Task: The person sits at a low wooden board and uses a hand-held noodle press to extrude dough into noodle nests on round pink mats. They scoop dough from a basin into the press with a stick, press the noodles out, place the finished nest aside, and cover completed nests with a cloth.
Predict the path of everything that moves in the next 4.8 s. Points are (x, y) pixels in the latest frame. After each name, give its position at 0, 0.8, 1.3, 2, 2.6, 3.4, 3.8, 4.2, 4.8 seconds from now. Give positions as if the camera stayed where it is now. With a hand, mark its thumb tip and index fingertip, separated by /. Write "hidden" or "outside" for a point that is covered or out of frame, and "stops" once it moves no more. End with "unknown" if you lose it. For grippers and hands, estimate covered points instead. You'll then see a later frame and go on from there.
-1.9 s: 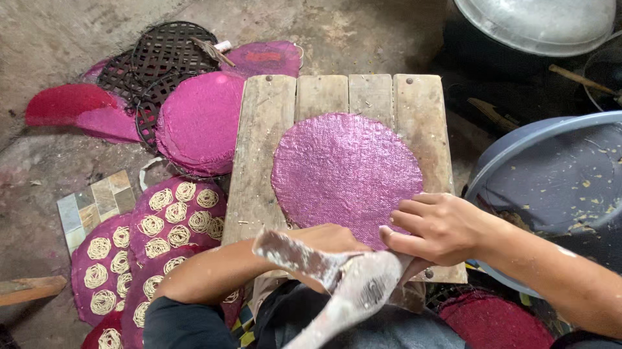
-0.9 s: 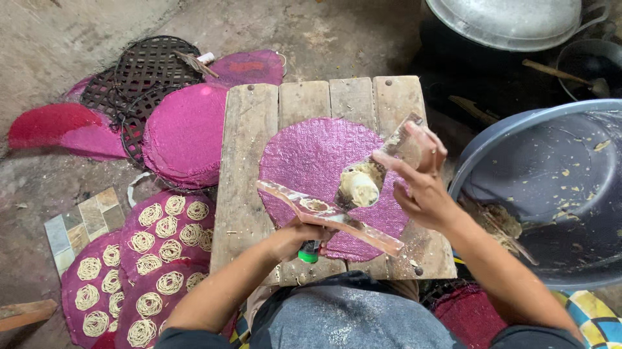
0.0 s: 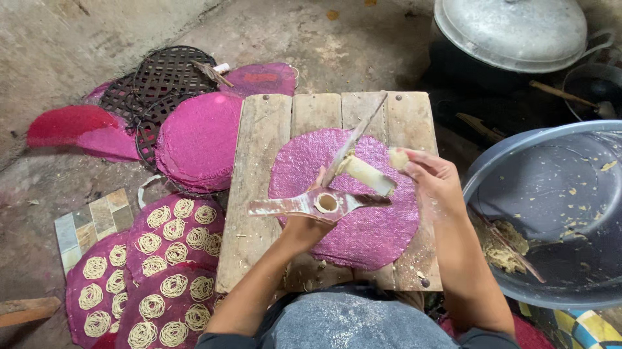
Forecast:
wooden noodle press barrel with green tip: (327, 204) (335, 202) (310, 193) (310, 203) (293, 214) (297, 216) (315, 212) (369, 226) (313, 216)
wooden press plunger with white piston: (344, 161) (340, 161) (331, 154) (329, 161) (318, 169) (321, 172) (343, 172) (408, 192) (339, 182)
wooden dough stick: (509, 247) (509, 247) (509, 247) (509, 247) (509, 247) (507, 265) (484, 263) (468, 267) (381, 216)
small scrap of dough: (398, 157) (345, 170) (401, 171) (380, 207) (512, 241) hidden hidden hidden hidden
lump of pale dough: hidden hidden hidden hidden hidden hidden (478, 238) (408, 241) (316, 215)
left hand: (341, 215)/(337, 192) (348, 213)/(330, 172) (328, 210)/(322, 196) (326, 221)/(322, 208) (310, 233)/(306, 220) (317, 232)/(314, 221) (332, 228)/(332, 225) (378, 238)/(385, 188) (326, 227)/(322, 192)
right hand: (404, 167)/(400, 153) (349, 182)/(343, 162) (417, 175)/(413, 165) (389, 213)/(387, 196) (499, 251)/(498, 238) (500, 285)/(498, 265) (482, 282)/(482, 268) (482, 278)/(462, 269) (417, 230)/(390, 205)

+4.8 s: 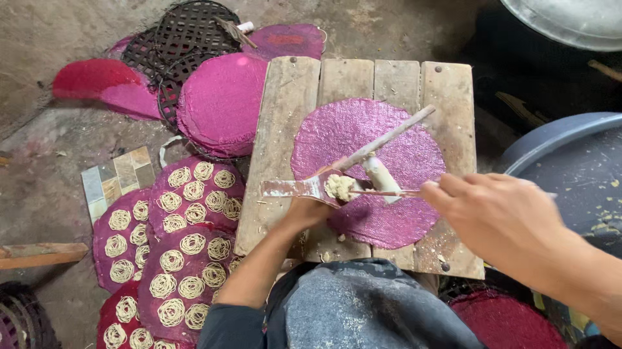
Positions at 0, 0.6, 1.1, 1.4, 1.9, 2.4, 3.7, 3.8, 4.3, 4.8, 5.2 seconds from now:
wooden noodle press barrel with green tip: (334, 188) (314, 160) (336, 153) (327, 156) (312, 165) (311, 182) (327, 197) (330, 196) (336, 193) (333, 185) (356, 206)
wooden press plunger with white piston: (365, 155) (324, 113) (337, 97) (342, 109) (331, 126) (333, 132) (343, 150) (346, 148) (353, 143) (348, 134) (418, 183)
wooden dough stick: (413, 193) (386, 166) (380, 169) (386, 182) (480, 188) (507, 255) stops
lump of pale dough: (339, 187) (315, 158) (339, 151) (333, 158) (313, 162) (311, 180) (327, 195) (331, 195) (338, 191) (334, 184) (356, 204)
left hand: (347, 200)/(345, 165) (332, 163)/(315, 135) (346, 158)/(312, 111) (340, 172)/(304, 121) (324, 178)/(316, 150) (329, 194)/(325, 185) (335, 202)/(333, 178) (339, 202)/(335, 178) (339, 198)/(333, 168) (339, 187)/(332, 163) (372, 242)/(387, 220)
right hand: (448, 212)/(422, 183) (406, 185)/(402, 166) (394, 189)/(385, 169) (402, 193)/(395, 187) (522, 224)/(520, 211) (456, 214)/(457, 200) (351, 204)/(331, 196) (357, 205)/(333, 196) (364, 203)/(335, 176) (373, 202)/(345, 179) (465, 185)/(430, 144)

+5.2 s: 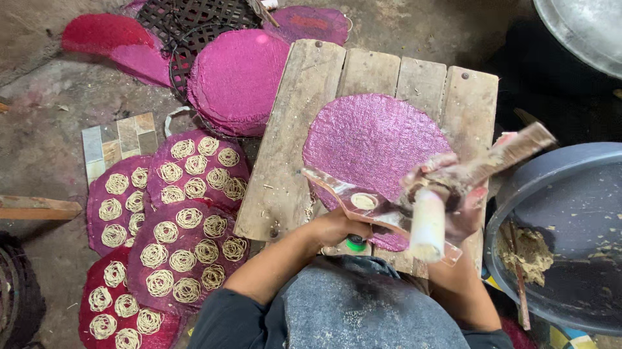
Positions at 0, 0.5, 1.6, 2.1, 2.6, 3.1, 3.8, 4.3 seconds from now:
wooden noodle press barrel with green tip: (363, 203) (364, 237) (383, 199) (377, 191) (378, 188) (374, 176) (357, 168) (348, 147)
wooden press plunger with white piston: (434, 189) (415, 251) (416, 178) (398, 172) (399, 169) (401, 165) (380, 148) (366, 130)
left hand: (374, 241)/(392, 221) (375, 248)/(371, 222) (317, 132)/(333, 119) (315, 124)/(326, 120) (316, 119)/(328, 117) (350, 160)/(358, 162) (277, 91)/(304, 101) (271, 89)/(297, 92)
right hand: (484, 197)/(453, 151) (413, 274)/(417, 243) (453, 189)/(438, 210) (427, 189)/(427, 215) (431, 189)/(430, 206) (432, 184)/(418, 191) (409, 162)/(397, 185) (385, 141)/(398, 160)

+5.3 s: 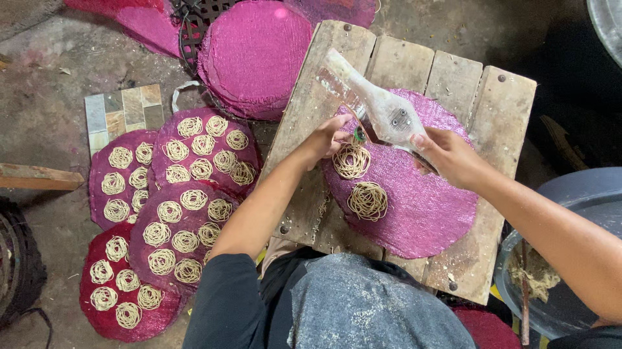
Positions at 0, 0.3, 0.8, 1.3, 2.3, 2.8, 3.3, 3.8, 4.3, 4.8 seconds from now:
wooden noodle press barrel with green tip: (372, 129) (382, 128) (365, 108) (368, 107) (398, 79) (395, 137) (399, 136) (416, 136) (435, 114) (518, 179)
wooden press plunger with white piston: (395, 119) (407, 117) (384, 93) (386, 90) (423, 73) (417, 126) (419, 123) (437, 123) (460, 117) (537, 189)
left hand: (346, 120)/(351, 114) (333, 121)/(342, 110) (295, 28)/(321, 43) (298, 27)/(324, 42) (353, 88)/(355, 65) (337, 66)/(359, 85) (344, 63)/(364, 80) (367, 69)/(403, 79) (383, 128)/(390, 108) (322, 169)/(311, 157)
right hand: (415, 135)/(414, 135) (430, 136)/(416, 151) (409, 107)/(407, 117) (410, 100)/(411, 109) (442, 89)/(442, 91) (441, 142)/(444, 140) (444, 137)/(447, 137) (463, 135)/(458, 144) (482, 141)/(466, 139) (519, 228)/(489, 197)

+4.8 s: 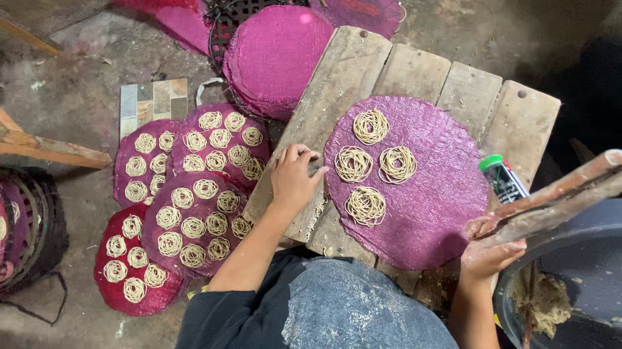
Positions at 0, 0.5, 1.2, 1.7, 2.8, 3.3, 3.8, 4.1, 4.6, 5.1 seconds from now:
wooden noodle press barrel with green tip: (530, 201) (534, 196) (535, 198) (512, 191) (364, 214) (375, 201) (391, 204) (385, 198) (394, 183) (431, 211)
wooden press plunger with white piston: (549, 213) (554, 211) (555, 212) (537, 206) (444, 254) (434, 200) (450, 202) (444, 195) (452, 171) (494, 191)
wooden dough stick: (530, 312) (530, 312) (530, 312) (530, 312) (530, 312) (524, 310) (554, 319) (524, 297) (539, 302) (556, 308)
round shiny purple-pink mat: (406, 182) (406, 182) (400, 171) (407, 170) stops
lump of pale dough: hidden hidden hidden hidden hidden hidden hidden (516, 279) (528, 267) (488, 237)
left hand: (326, 171)/(316, 158) (329, 148)/(323, 143) (377, 95)/(376, 86) (448, 190)/(487, 138) (347, 244)/(379, 241) (384, 231)/(386, 226) (394, 240)/(409, 235) (394, 228)/(396, 223) (407, 214)/(399, 214) (449, 230)/(460, 207)
right hand: (525, 252)/(497, 217) (526, 246)/(503, 211) (534, 247)/(507, 209) (487, 235)/(477, 216) (497, 244)/(497, 239) (513, 321)/(525, 316) (550, 325)/(545, 333) (518, 316)/(514, 319) (537, 309)/(540, 296) (553, 319)/(538, 287)

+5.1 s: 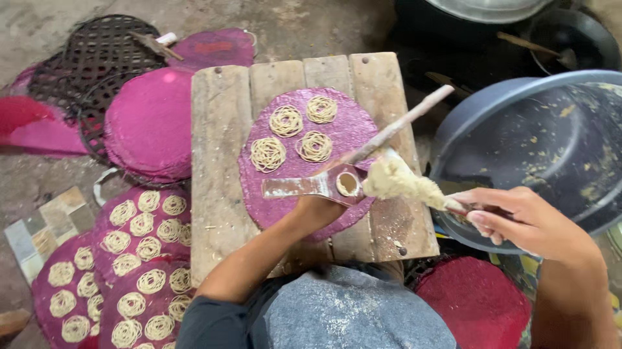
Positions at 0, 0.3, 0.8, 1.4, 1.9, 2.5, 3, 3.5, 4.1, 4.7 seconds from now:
wooden noodle press barrel with green tip: (344, 184) (328, 193) (283, 188) (279, 196) (274, 194) (273, 198) (268, 192) (260, 187) (261, 177) (264, 176)
wooden press plunger with white piston: (377, 143) (356, 160) (315, 140) (307, 153) (297, 148) (304, 148) (298, 146) (277, 138) (271, 126) (254, 113)
wooden dough stick: (461, 206) (390, 175) (353, 173) (348, 174) (346, 176) (340, 179) (348, 173) (346, 165) (350, 176) (339, 175)
lump of pale dough: (397, 180) (337, 191) (286, 183) (282, 195) (279, 191) (283, 195) (278, 192) (266, 183) (267, 174) (285, 161)
left hand: (365, 192)/(362, 170) (335, 205)/(330, 169) (304, 201)/(300, 179) (292, 202)/(278, 168) (289, 200)/(267, 159) (294, 196)/(277, 161) (283, 195)/(272, 158) (292, 193)/(273, 156) (278, 180)/(261, 153) (284, 172)/(238, 135)
right hand: (466, 214)/(447, 196) (384, 192)/(369, 175) (377, 180)/(368, 159) (365, 188)/(345, 167) (377, 194)/(343, 163) (354, 192)/(321, 166) (368, 187)/(342, 165) (373, 174)/(351, 156) (361, 187)/(342, 166) (344, 189)/(331, 169)

